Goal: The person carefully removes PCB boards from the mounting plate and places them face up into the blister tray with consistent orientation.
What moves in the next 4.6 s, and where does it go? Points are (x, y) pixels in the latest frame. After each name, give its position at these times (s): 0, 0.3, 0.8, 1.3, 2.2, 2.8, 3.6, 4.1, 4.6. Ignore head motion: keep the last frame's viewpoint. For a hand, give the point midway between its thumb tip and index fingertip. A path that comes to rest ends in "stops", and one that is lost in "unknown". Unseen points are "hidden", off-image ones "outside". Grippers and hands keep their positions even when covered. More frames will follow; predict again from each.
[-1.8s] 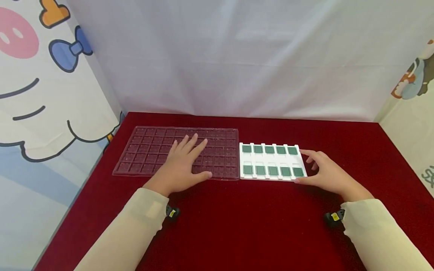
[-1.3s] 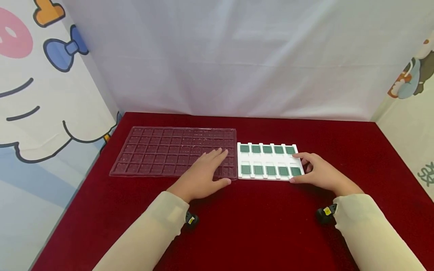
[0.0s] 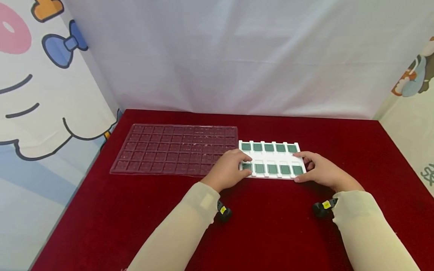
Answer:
small green square PCB: (247, 167) (247, 166) (247, 167) (246, 167) (243, 165) (235, 164) (230, 167) stops
left hand: (247, 164) (247, 165) (247, 166) (247, 166) (243, 164) (236, 163) (230, 165) stops

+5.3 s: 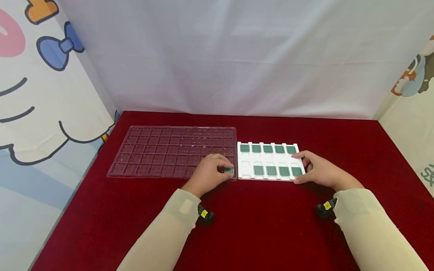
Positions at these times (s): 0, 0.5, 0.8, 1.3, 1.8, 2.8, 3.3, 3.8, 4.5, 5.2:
left hand: (230, 169) (230, 168) (232, 166) (243, 166) (251, 165) (260, 165) (259, 169) stops

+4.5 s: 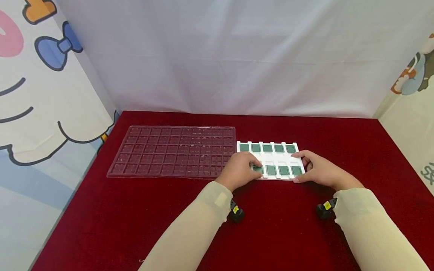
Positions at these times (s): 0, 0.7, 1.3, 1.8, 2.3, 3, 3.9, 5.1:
small green square PCB: (258, 169) (257, 170) (254, 170) (247, 169) (238, 168) (223, 168) (215, 169) (215, 170)
left hand: (257, 168) (257, 168) (253, 169) (247, 168) (238, 167) (225, 167) (217, 167) (216, 169)

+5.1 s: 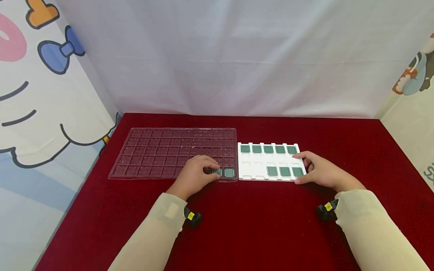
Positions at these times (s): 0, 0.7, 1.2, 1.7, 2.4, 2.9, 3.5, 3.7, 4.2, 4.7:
left hand: (217, 170) (224, 169) (231, 168) (242, 167) (253, 168) (261, 168) (268, 169) stops

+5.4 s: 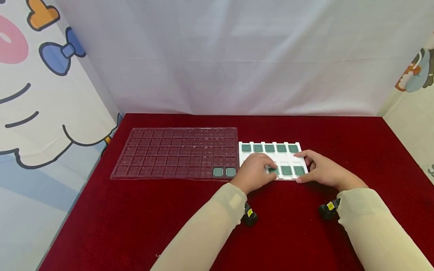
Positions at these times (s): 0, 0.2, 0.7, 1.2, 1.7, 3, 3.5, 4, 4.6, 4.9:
small green square PCB: (273, 170) (274, 170) (273, 171) (274, 170) (273, 170) (263, 168) (257, 168) (246, 168) (231, 165) (223, 165)
left hand: (270, 169) (270, 169) (270, 169) (270, 169) (271, 169) (260, 168) (255, 167) (245, 167) (231, 164) (223, 164)

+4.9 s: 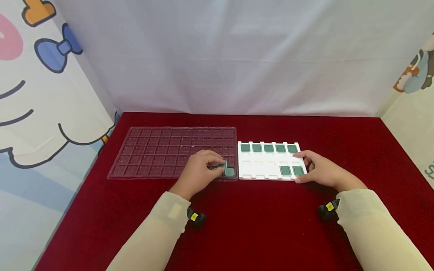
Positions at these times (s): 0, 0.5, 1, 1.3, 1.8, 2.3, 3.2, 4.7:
small green square PCB: (222, 165) (212, 167) (207, 168) (206, 168) (206, 170) stops
left hand: (222, 164) (213, 166) (208, 166) (207, 167) (207, 168) (205, 168) (215, 168) (252, 169)

